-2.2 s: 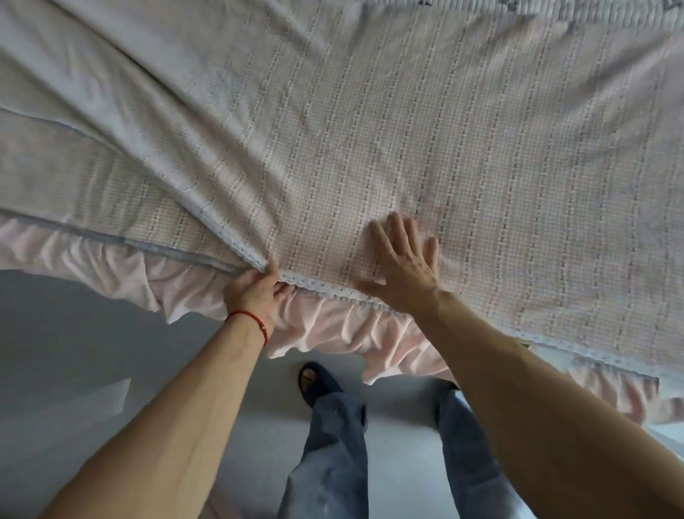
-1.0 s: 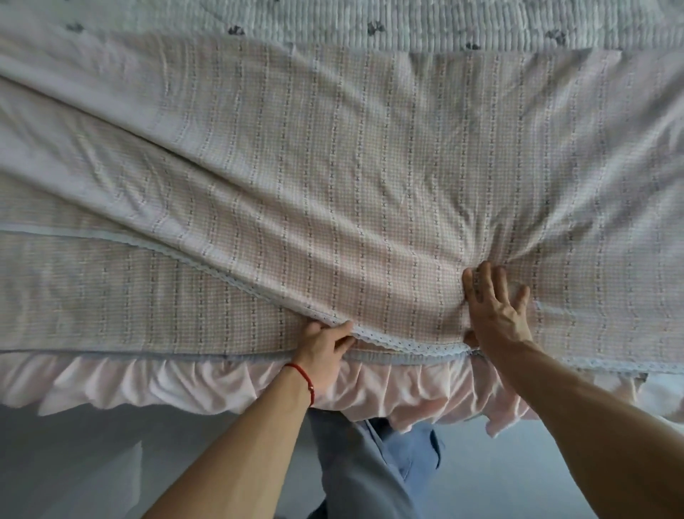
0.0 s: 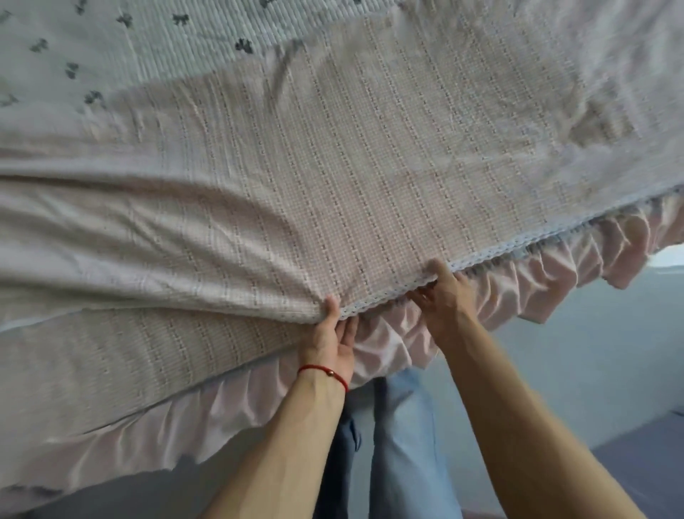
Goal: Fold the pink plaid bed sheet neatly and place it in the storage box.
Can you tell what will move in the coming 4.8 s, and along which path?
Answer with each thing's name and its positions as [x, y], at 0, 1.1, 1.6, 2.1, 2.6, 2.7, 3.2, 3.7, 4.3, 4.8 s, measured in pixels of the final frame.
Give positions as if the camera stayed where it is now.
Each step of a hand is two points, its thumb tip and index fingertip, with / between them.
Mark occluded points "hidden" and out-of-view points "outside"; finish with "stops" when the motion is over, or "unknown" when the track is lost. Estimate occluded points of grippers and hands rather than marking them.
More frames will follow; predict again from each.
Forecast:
pink plaid bed sheet: [363, 187] [263, 207] [219, 227] [192, 244] [180, 251] [182, 252] [183, 251] [157, 264] [101, 262] [74, 270]
left hand: [339, 297]/[346, 301] [216, 328]/[220, 328] [169, 333]/[175, 334] [175, 353]/[176, 348] [107, 370]/[115, 361] [117, 380]/[124, 375] [153, 377]/[148, 376] [165, 370]/[164, 371] [30, 363]/[45, 363] outside
right hand: [426, 264]/[421, 268] [347, 298]/[358, 308] [323, 311]/[330, 329] [286, 329]/[296, 336] [261, 326]/[267, 337] [266, 328]/[272, 340] [274, 337]/[288, 360] [157, 362]/[134, 305] [171, 345]/[151, 298] [170, 356]/[158, 305]

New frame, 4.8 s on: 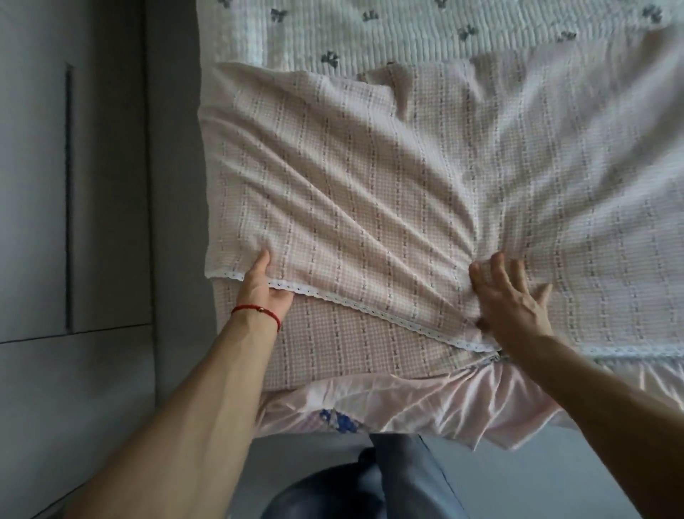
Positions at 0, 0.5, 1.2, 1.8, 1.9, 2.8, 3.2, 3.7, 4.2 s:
pink plaid bed sheet: [438, 209] [398, 219] [394, 244] [359, 251] [355, 251] [411, 263] [429, 249] [455, 243] [404, 238]
left hand: [275, 247]/[283, 249] [221, 273]/[224, 273] [195, 354]/[208, 348] [176, 328]/[190, 318] [171, 330]/[186, 318] [249, 334]/[260, 315] [284, 315]/[315, 280] [287, 306]/[319, 277] [281, 305]/[322, 281]
right hand: [482, 326]/[477, 269] [334, 275]/[329, 293] [330, 364]/[335, 358] [275, 326]/[274, 320] [276, 327]/[275, 322] [302, 367]/[296, 385] [305, 346]/[310, 362] [311, 324]/[325, 344] [314, 332]/[339, 342]

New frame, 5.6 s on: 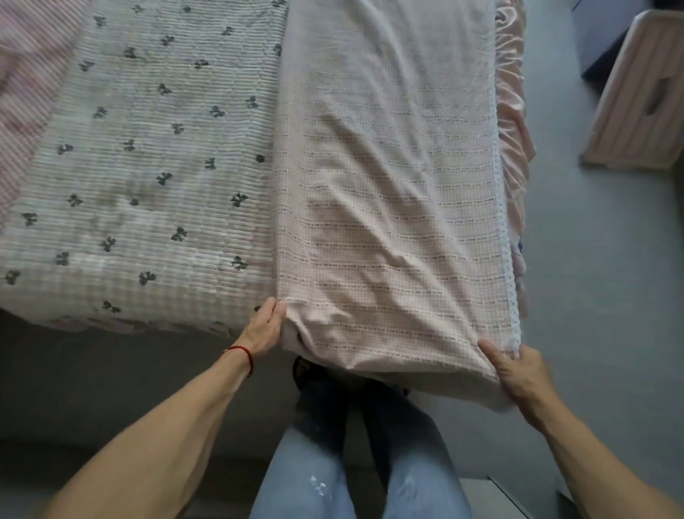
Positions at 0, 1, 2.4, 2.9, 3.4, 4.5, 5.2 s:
pink plaid bed sheet: [390, 182] [375, 154] [389, 167] [381, 113] [399, 92] [379, 153] [379, 159]
left hand: [283, 301]/[279, 320] [215, 318]/[194, 350] [148, 420]/[163, 430] [154, 286]/[171, 258] [243, 156]/[235, 140] [256, 166]/[263, 165] [320, 172]/[314, 149]
right hand: [478, 340]/[485, 352] [513, 376]/[515, 391] [588, 469]/[571, 456] [600, 352]/[590, 339] [519, 181]/[524, 181] [479, 172]/[485, 169] [440, 188]/[456, 166]

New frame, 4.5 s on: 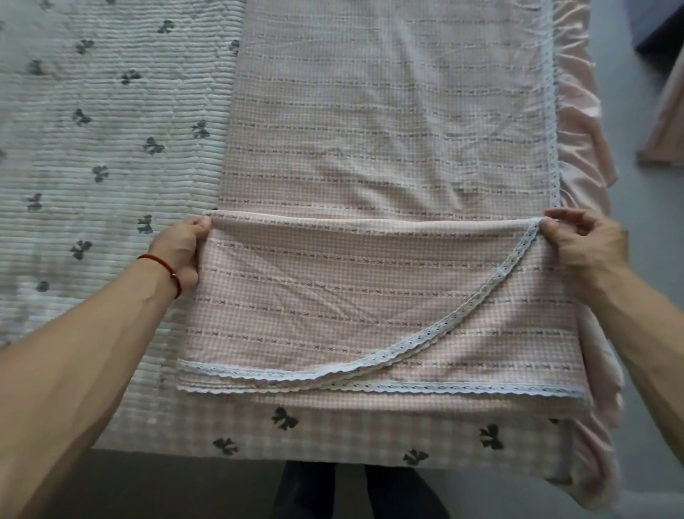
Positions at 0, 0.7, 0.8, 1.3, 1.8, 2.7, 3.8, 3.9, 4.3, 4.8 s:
pink plaid bed sheet: [385, 198] [386, 206] [388, 206] [392, 216] [390, 216] [405, 6] [397, 43] [398, 35] [397, 25] [397, 54]
left hand: [209, 224]/[217, 225] [300, 228]/[290, 194] [255, 241]/[244, 207] [246, 303]/[231, 264] [234, 408]/[241, 339] [181, 63]/[184, 74] [236, 111]/[233, 140] [239, 123]/[234, 158] [236, 129]/[227, 156] [353, 87]/[351, 55]
right hand: [538, 220]/[546, 212] [479, 245]/[502, 210] [505, 248]/[529, 215] [442, 285]/[464, 237] [465, 401]/[469, 333] [627, 53]/[640, 63] [538, 123]/[544, 135] [545, 125]/[550, 140] [541, 126]/[558, 169] [496, 87]/[518, 59]

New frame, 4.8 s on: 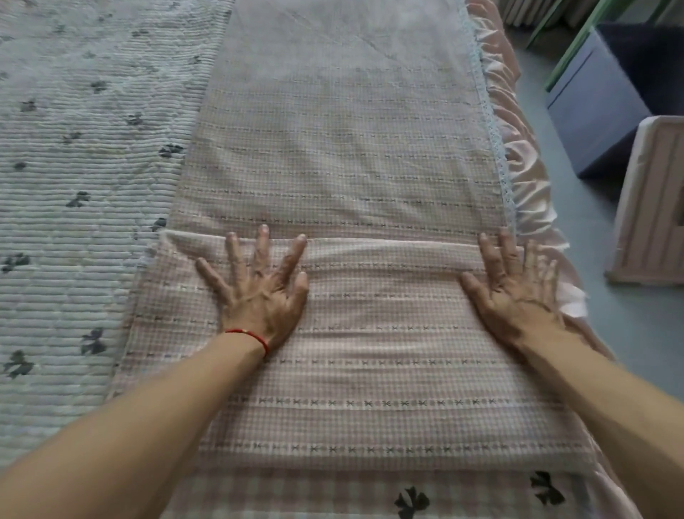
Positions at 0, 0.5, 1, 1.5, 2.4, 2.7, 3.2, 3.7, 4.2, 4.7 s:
pink plaid bed sheet: [353, 235] [351, 229] [401, 228] [370, 189] [353, 187] [354, 184] [366, 185] outside [396, 51] [378, 73]
left hand: [301, 274]/[299, 237] [297, 283]/[295, 243] [404, 253]/[367, 233] [395, 262]/[361, 237] [394, 262]/[350, 245] [376, 367]/[338, 399] [368, 396]/[346, 410] [374, 35]/[341, 22] [402, 146]/[372, 154] [356, 188]/[345, 236]
right hand: [468, 274]/[486, 238] [462, 280]/[480, 241] [473, 291]/[482, 242] [426, 241]/[404, 195] [419, 245]/[382, 216] [420, 244]/[381, 215] [427, 235]/[389, 202] [457, 17]/[409, 64] [438, 58]/[434, 78] [372, 85]/[392, 82]

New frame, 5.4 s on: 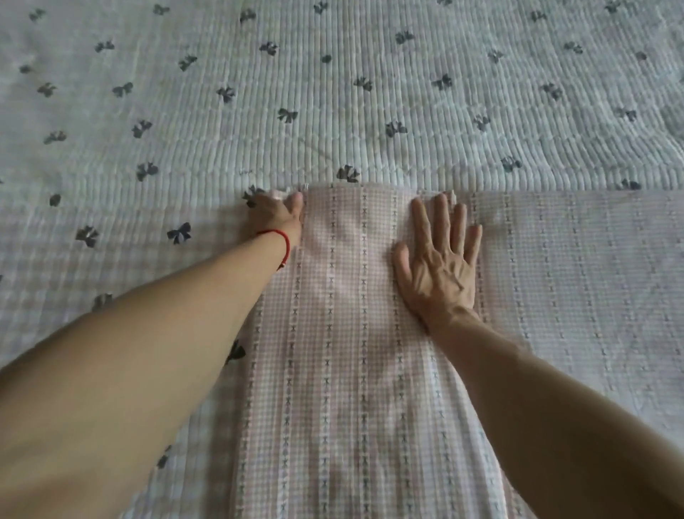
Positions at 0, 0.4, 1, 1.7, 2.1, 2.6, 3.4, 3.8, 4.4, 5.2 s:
pink plaid bed sheet: [438, 353] [424, 324] [452, 407] [572, 468] [589, 462] outside outside outside [660, 307] [629, 357]
left hand: [293, 185]/[253, 194] [290, 193]/[270, 206] [304, 328]/[259, 327] [274, 451]/[262, 455] [310, 398]/[303, 371] outside [569, 391]/[475, 372] [511, 221]/[467, 237] [479, 216]/[469, 228] [497, 223]/[448, 223]
right hand: [403, 246]/[423, 203] [400, 250]/[425, 204] [404, 257]/[424, 214] outside/[460, 518] outside/[446, 457] outside outside outside [619, 234]/[644, 187] [612, 232]/[632, 190]

